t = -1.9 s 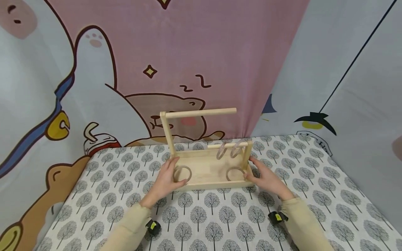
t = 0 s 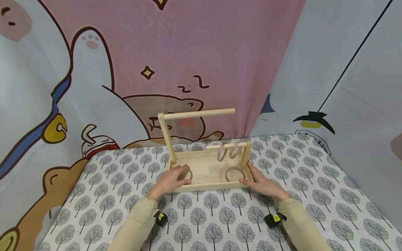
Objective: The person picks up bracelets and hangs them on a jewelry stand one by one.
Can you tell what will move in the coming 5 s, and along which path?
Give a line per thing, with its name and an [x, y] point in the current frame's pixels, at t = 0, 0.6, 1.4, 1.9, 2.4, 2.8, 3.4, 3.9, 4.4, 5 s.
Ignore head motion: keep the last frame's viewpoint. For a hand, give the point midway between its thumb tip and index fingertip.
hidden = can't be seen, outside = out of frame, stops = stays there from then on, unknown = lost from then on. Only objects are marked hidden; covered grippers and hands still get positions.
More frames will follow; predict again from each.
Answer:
translucent pale pink bangle: [184, 176] [186, 175] [187, 172] [185, 169] [183, 167] [182, 166] [184, 164] [188, 161] [192, 158] [198, 151]
left hand: [195, 174] [195, 176] [194, 171] [193, 168] [191, 166] [189, 166] [191, 163] [194, 160] [197, 157] [204, 151]

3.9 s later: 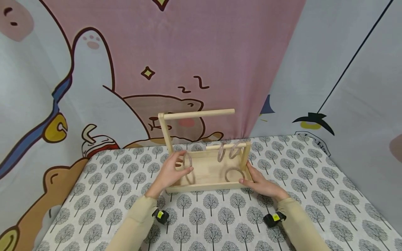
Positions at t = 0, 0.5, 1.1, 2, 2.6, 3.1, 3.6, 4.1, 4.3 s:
translucent pale pink bangle: [188, 161] [192, 158] [198, 151] [214, 136] [235, 131] [248, 128] [250, 124] [241, 116] [237, 113]
left hand: [193, 160] [197, 157] [204, 151] [222, 137] [244, 132] [258, 128] [261, 124] [251, 115] [247, 113]

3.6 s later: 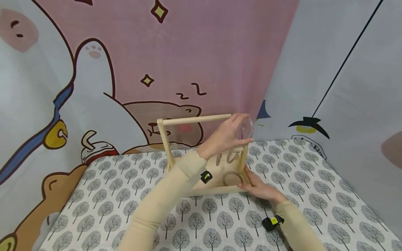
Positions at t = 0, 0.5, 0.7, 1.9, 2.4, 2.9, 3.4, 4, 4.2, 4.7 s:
translucent pale pink bangle: [246, 128] [238, 120] [233, 117] [207, 119] [199, 120] [196, 123] stops
left hand: [257, 128] [247, 119] [243, 117] [214, 119] [205, 119] [201, 124] [202, 122] [202, 119] [204, 120] [205, 125]

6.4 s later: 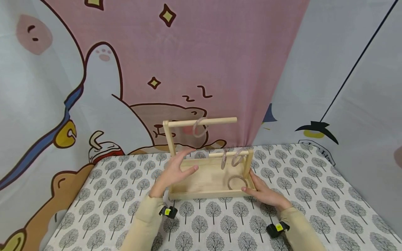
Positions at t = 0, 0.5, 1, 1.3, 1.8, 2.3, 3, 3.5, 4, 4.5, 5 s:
translucent pale pink bangle: [237, 183] [237, 183] [237, 183] [237, 183] [237, 183] [237, 183] [236, 184] [231, 183] [226, 183] [214, 181] [213, 182]
left hand: [201, 158] [203, 164] [213, 173] [219, 177] [230, 182] [243, 187] [247, 189] [234, 182] [224, 185] [214, 184] [220, 181]

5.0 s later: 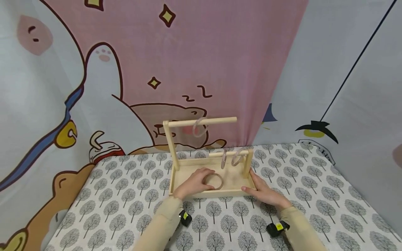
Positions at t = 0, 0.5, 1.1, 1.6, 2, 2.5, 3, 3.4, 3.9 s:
translucent pale pink bangle: [214, 182] [210, 181] [207, 181] [205, 179] [203, 177] [201, 175] [202, 172] [203, 167] [202, 163]
left hand: [220, 181] [215, 182] [214, 182] [211, 179] [209, 177] [208, 175] [210, 172] [209, 168] [207, 164]

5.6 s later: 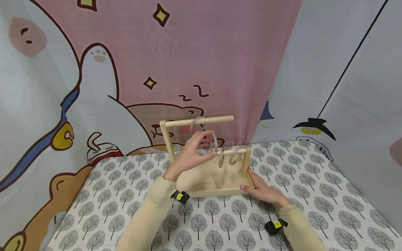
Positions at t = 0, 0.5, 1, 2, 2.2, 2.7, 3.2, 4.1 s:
translucent pale pink bangle: [215, 143] [228, 138] [235, 133] [241, 117] [235, 114] [234, 113] [224, 113] [213, 118]
left hand: [220, 143] [233, 139] [242, 134] [245, 117] [241, 115] [239, 114] [229, 114] [220, 119]

